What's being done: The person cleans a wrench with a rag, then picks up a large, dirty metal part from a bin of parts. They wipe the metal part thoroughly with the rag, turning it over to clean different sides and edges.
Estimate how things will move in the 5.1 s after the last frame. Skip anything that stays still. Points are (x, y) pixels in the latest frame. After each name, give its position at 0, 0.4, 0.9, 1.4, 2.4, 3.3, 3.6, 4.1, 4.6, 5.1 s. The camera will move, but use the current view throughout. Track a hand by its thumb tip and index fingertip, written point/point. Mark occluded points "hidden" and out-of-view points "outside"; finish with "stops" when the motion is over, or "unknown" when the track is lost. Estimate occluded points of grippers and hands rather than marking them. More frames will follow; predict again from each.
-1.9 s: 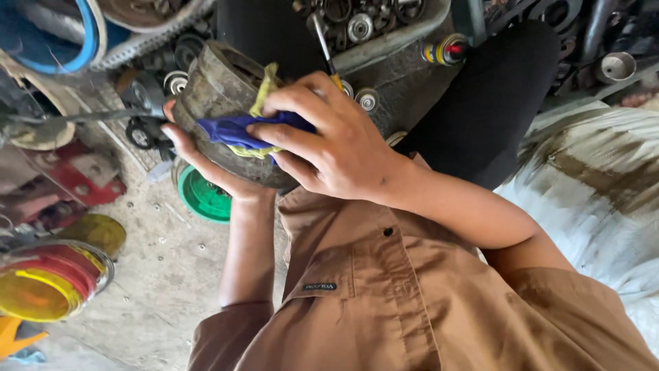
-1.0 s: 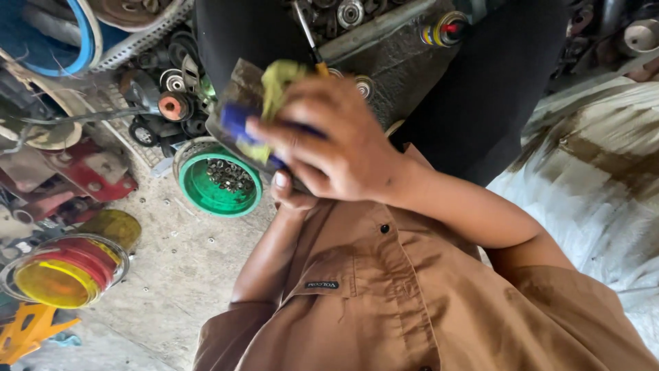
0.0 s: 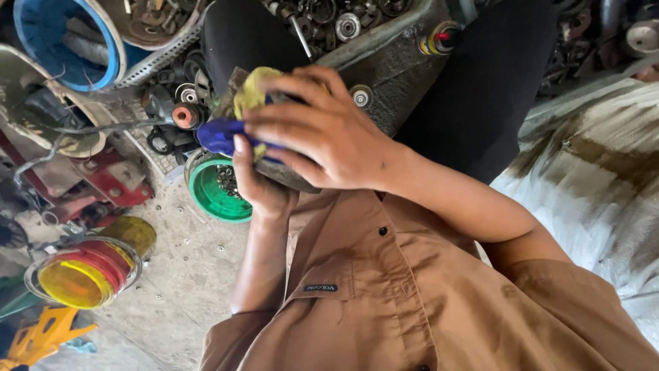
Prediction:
large dirty metal drum: (266, 134) (273, 141) (291, 145) (285, 147) (290, 144) (295, 149) (297, 144) (313, 149) (325, 149) (299, 158)
blue and yellow rag: (242, 122) (232, 122) (268, 137) (246, 127) (261, 127) (263, 131) (277, 114) (269, 102) (277, 99) (339, 112)
left hand: (232, 144)/(260, 107) (241, 156)/(259, 112) (260, 155)/(269, 121) (225, 151)/(240, 113) (246, 145)/(260, 112) (263, 155)/(293, 116) (296, 169)/(329, 142) (337, 169)/(332, 140) (349, 183)/(336, 143) (274, 177)/(310, 139)
right hand: (269, 152)/(250, 118) (275, 163)/(243, 141) (377, 112)/(381, 49) (560, 48)/(526, 37) (547, 59)/(507, 51) (294, 149)/(262, 136) (325, 143)/(294, 138) (297, 117)/(279, 108) (298, 95)/(285, 89) (322, 102)/(311, 100)

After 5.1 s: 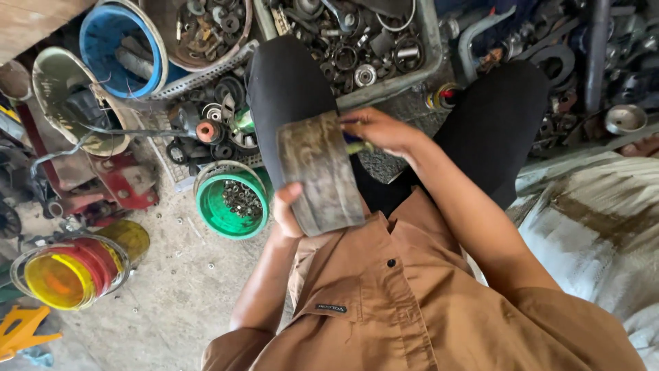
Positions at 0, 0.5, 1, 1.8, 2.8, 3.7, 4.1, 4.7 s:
large dirty metal drum: (319, 173) (313, 155) (288, 159) (280, 171) (309, 149) (353, 171) (339, 175) (307, 174)
blue and yellow rag: (355, 140) (383, 193) (323, 132) (317, 152) (348, 163) (403, 172) (434, 178) (396, 190)
left hand: (295, 186)/(330, 158) (276, 140)/(316, 127) (244, 162)/(274, 141) (241, 166)/(236, 150) (282, 141)/(283, 120) (347, 211)/(323, 165) (316, 201)/(305, 160) (273, 194)/(275, 144)
right hand: (342, 129)/(330, 127) (385, 176)/(376, 176) (339, 150)/(327, 134) (324, 165)/(319, 148) (346, 176)/(341, 161) (389, 202)/(395, 186) (388, 171)/(404, 164) (385, 160)/(406, 143)

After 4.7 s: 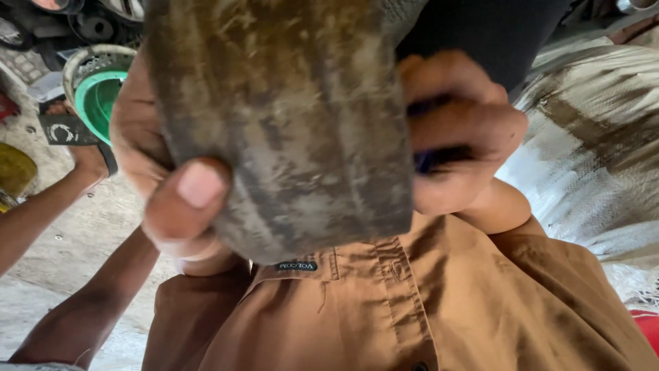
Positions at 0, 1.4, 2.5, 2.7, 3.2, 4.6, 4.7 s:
large dirty metal drum: (283, 118) (254, 115) (260, 109) (252, 112) (285, 101) (270, 105) (270, 100)
blue and yellow rag: (432, 149) (372, 110) (374, 148) (372, 99) hidden (366, 82) (366, 83)
left hand: (216, 166)/(212, 45) (213, 196)/(160, 143) (171, 164)/(176, 78) (175, 158)/(197, 75) (204, 143)/(230, 58) (166, 145)/(208, 69) (167, 147)/(210, 72)
right hand: (427, 97)/(461, 64) (353, 120)/(357, 97) (348, 158)/(348, 130) (357, 136)/(361, 101) (369, 88)/(352, 29) (362, 115)/(370, 58) (366, 126)/(368, 64)

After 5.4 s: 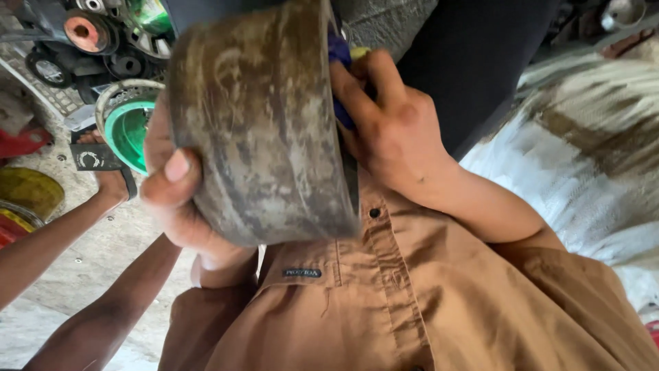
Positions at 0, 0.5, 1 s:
large dirty metal drum: (263, 124) (253, 120) (283, 123)
blue and yellow rag: (344, 72) (362, 84) hidden
left hand: (184, 163)/(212, 91) (148, 153)/(184, 99) (220, 165)/(233, 104)
right hand: (338, 121)/(329, 62) (371, 120)/(351, 70) (351, 132)/(341, 93)

